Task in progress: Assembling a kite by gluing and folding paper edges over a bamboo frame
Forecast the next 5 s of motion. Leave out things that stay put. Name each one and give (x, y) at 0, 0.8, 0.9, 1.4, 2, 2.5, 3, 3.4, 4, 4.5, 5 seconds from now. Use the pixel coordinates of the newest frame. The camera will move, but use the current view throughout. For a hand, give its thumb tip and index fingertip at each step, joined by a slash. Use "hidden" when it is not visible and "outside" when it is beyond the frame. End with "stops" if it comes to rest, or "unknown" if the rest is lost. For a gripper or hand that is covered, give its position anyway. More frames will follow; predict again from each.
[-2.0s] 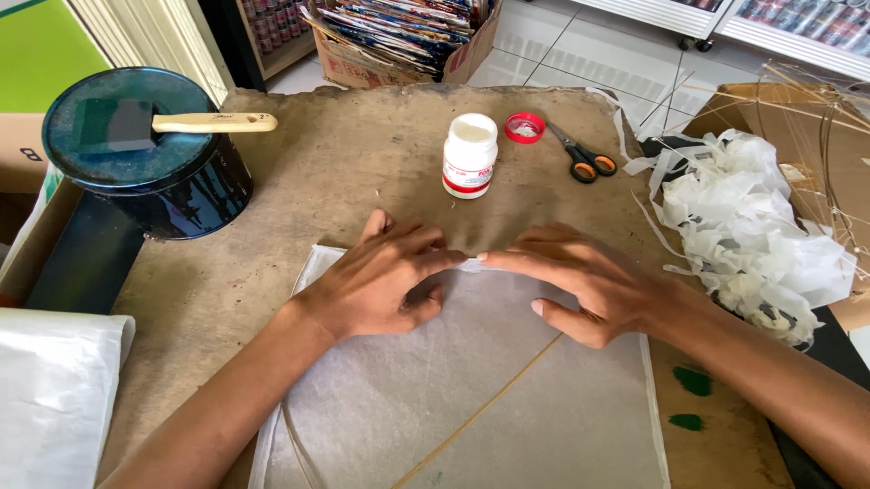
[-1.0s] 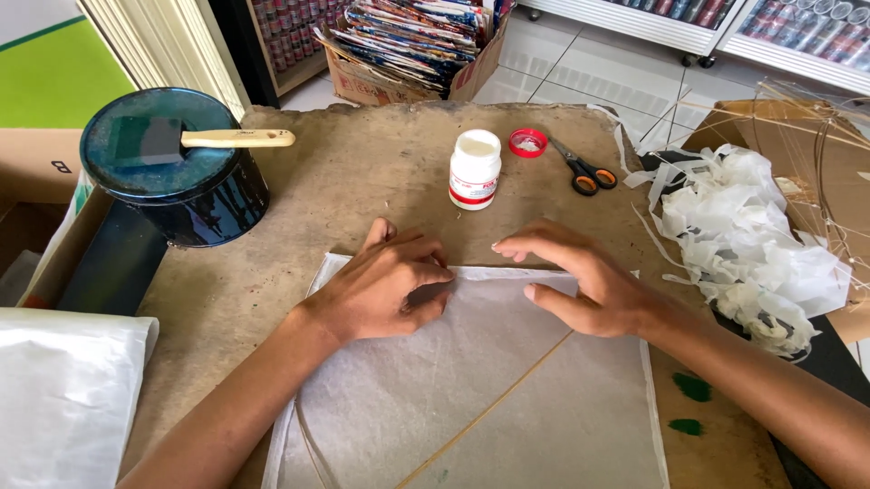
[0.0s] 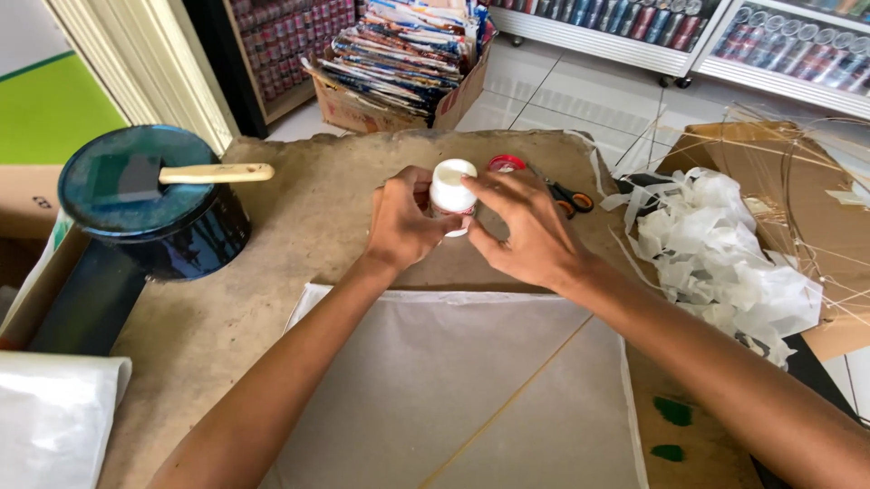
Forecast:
white glue jar with red label: (453, 196) (453, 195) (454, 195) (453, 196) (454, 171) (442, 150) stops
left hand: (468, 224)/(439, 185) (463, 227)/(438, 185) (465, 228)/(438, 184) (466, 228)/(439, 188) (462, 200)/(440, 163) (450, 178)/(427, 135) (395, 188)/(394, 211) (380, 225)/(376, 231) (317, 322)/(328, 315) (325, 391)/(335, 380) (401, 475)/(392, 432)
right hand: (472, 218)/(457, 180) (494, 213)/(470, 198) (497, 217)/(470, 199) (493, 222)/(480, 189) (486, 225)/(492, 164) (456, 249)/(435, 197) (461, 206)/(455, 163) (436, 278)/(418, 235) (453, 312)/(425, 269) (465, 395)/(428, 356) (460, 414)/(430, 363)

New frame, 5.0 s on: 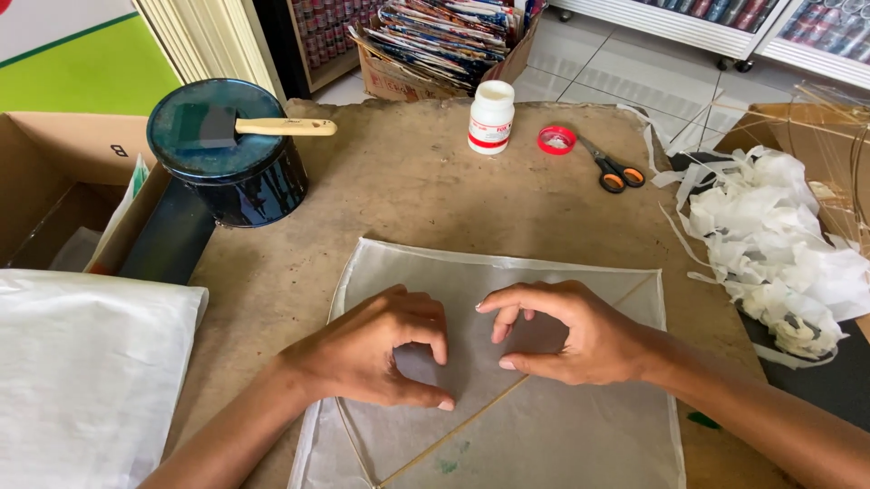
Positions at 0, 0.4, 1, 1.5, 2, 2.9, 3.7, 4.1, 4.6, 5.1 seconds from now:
left hand: (449, 410)/(441, 372) (469, 449)/(436, 403) (445, 347)/(441, 258) (442, 343)/(440, 257) (438, 339)/(437, 268) (434, 336)/(437, 269) (369, 277)/(386, 268) (392, 281)/(402, 282) (553, 277)/(557, 259) (555, 267)/(562, 256)
right hand: (504, 364)/(479, 313) (502, 405)/(474, 335) (515, 375)/(489, 274) (511, 369)/(485, 279) (490, 272)/(458, 222) (499, 251)/(476, 212) (528, 243)/(511, 203) (568, 276)/(546, 229) (610, 286)/(600, 266) (606, 281)/(587, 275)

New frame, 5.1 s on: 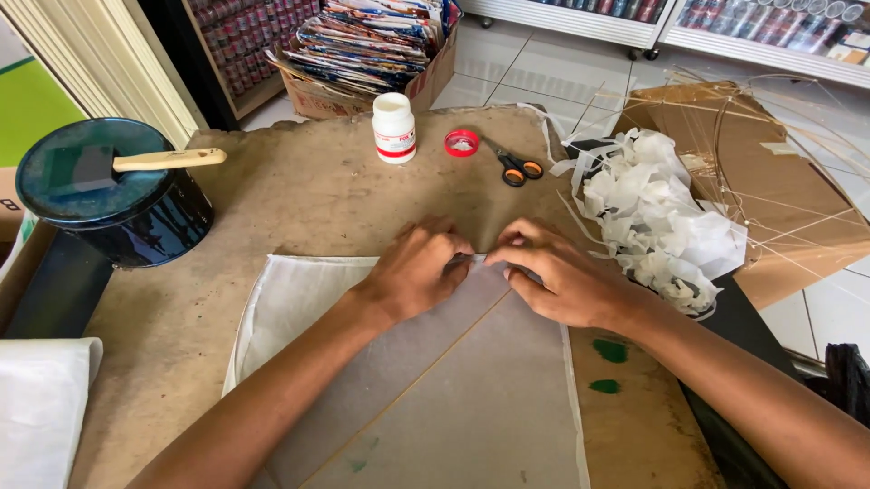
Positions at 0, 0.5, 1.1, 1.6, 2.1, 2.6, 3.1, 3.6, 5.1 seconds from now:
white paper kite with bamboo frame: (405, 386) (409, 385) (406, 385) (406, 385) (409, 385) (403, 388) (402, 387) (400, 386) (422, 380)
left hand: (467, 265)/(474, 254) (470, 258)/(478, 258) (468, 255)/(482, 258) (468, 260)/(483, 259) (465, 280)/(463, 286) (469, 287)/(460, 290) (464, 276)/(457, 286) (491, 279)/(473, 282) (269, 277)/(275, 265)
right hand: (509, 272)/(493, 269) (506, 269)/(491, 262) (509, 267)/(498, 259) (511, 273)/(489, 255) (516, 274)/(488, 261) (526, 269)/(494, 235) (542, 263)/(505, 223) (543, 269)/(505, 219) (345, 276)/(340, 260)

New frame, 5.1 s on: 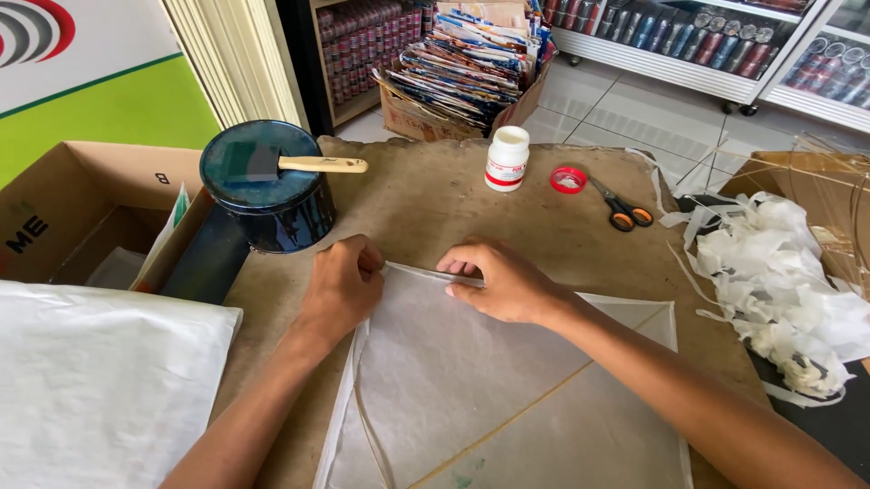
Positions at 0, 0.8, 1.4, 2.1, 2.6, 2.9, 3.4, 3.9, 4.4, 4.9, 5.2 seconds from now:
white glue jar with red label: (507, 159) (507, 159) (507, 159) (507, 159) (506, 159) (504, 185) (508, 229) (521, 239) stops
left hand: (375, 279)/(381, 268) (379, 264)/(390, 259) (383, 258)/(392, 259) (382, 266)/(394, 262) (388, 271)/(401, 266) (405, 266)/(416, 259) (502, 272)/(499, 219) (497, 279)/(506, 225) stops
right hand: (451, 291)/(446, 275) (422, 283)/(416, 271) (408, 272)/(403, 270) (423, 262)/(414, 244) (488, 179)/(531, 121) (494, 209)/(533, 144) (504, 260)/(526, 190) (515, 260)/(535, 233) (514, 259)/(526, 234) stops

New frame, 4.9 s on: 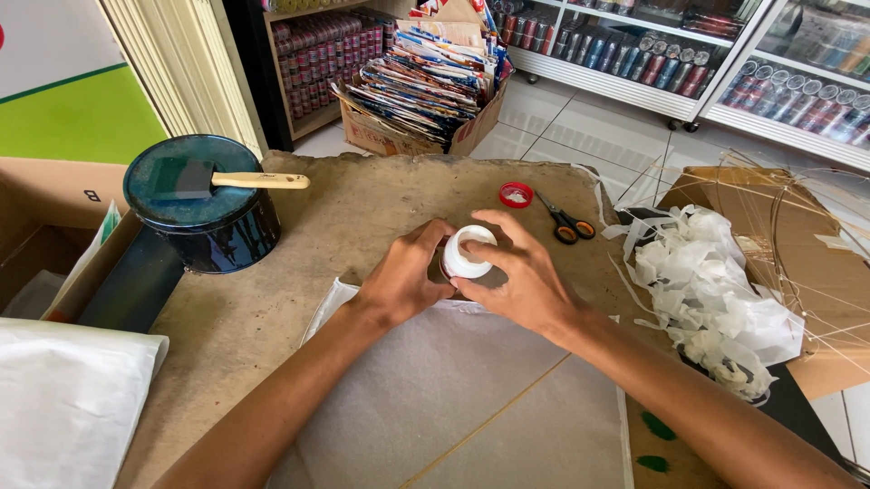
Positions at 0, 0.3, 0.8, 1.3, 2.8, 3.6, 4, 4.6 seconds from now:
left hand: (446, 292)/(455, 238) (448, 291)/(457, 239) (444, 286)/(438, 227) (334, 283)/(350, 282) (332, 271)/(347, 269) (330, 281)/(351, 276) (330, 299)/(339, 302) (318, 298)/(313, 320)
right hand: (460, 275)/(466, 247) (462, 276)/(468, 242) (455, 274)/(477, 226) (379, 318)/(362, 297) (360, 305)/(353, 294) (376, 311)/(355, 299) (365, 317)/(339, 299) (379, 319)/(343, 299)

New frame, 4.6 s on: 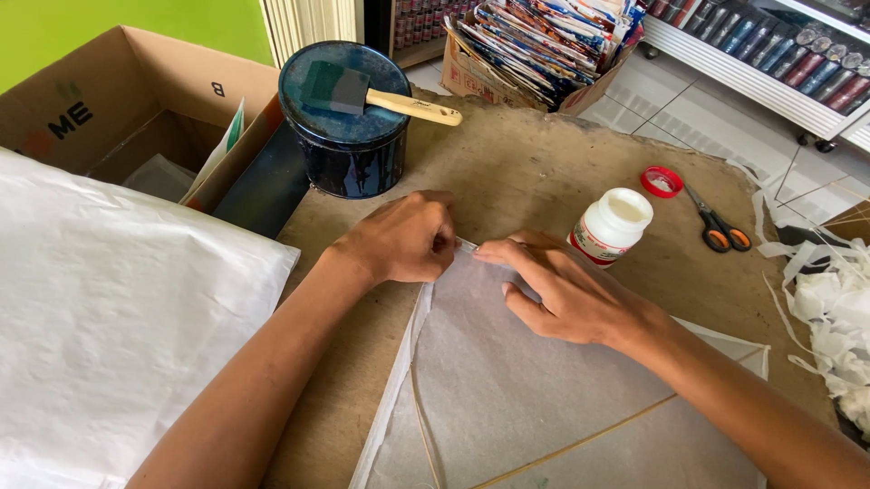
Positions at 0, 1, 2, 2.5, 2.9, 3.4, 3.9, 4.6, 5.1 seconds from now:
white glue jar with red label: (608, 227) (608, 227) (608, 227) (608, 227) (609, 224) (619, 198) (649, 177) stops
white paper kite with bamboo frame: (559, 403) (561, 403) (562, 404) (560, 409) (559, 413) (559, 413) (559, 413) (559, 413) (538, 417)
left hand: (442, 248)/(434, 269) (440, 238)/(439, 262) (427, 240)/(422, 255) (454, 250)/(456, 250) (479, 269)/(485, 264) (589, 217)/(586, 209) (610, 198)/(607, 189) (528, 375)/(542, 359) (549, 274)/(557, 270)
right hand: (509, 286)/(476, 256) (517, 283)/(475, 244) (558, 299)/(505, 252) (613, 302)/(600, 255) (591, 253)/(668, 182) (603, 229)/(677, 168) (631, 207)/(710, 150) (604, 379)/(593, 341) (613, 307)/(601, 274)

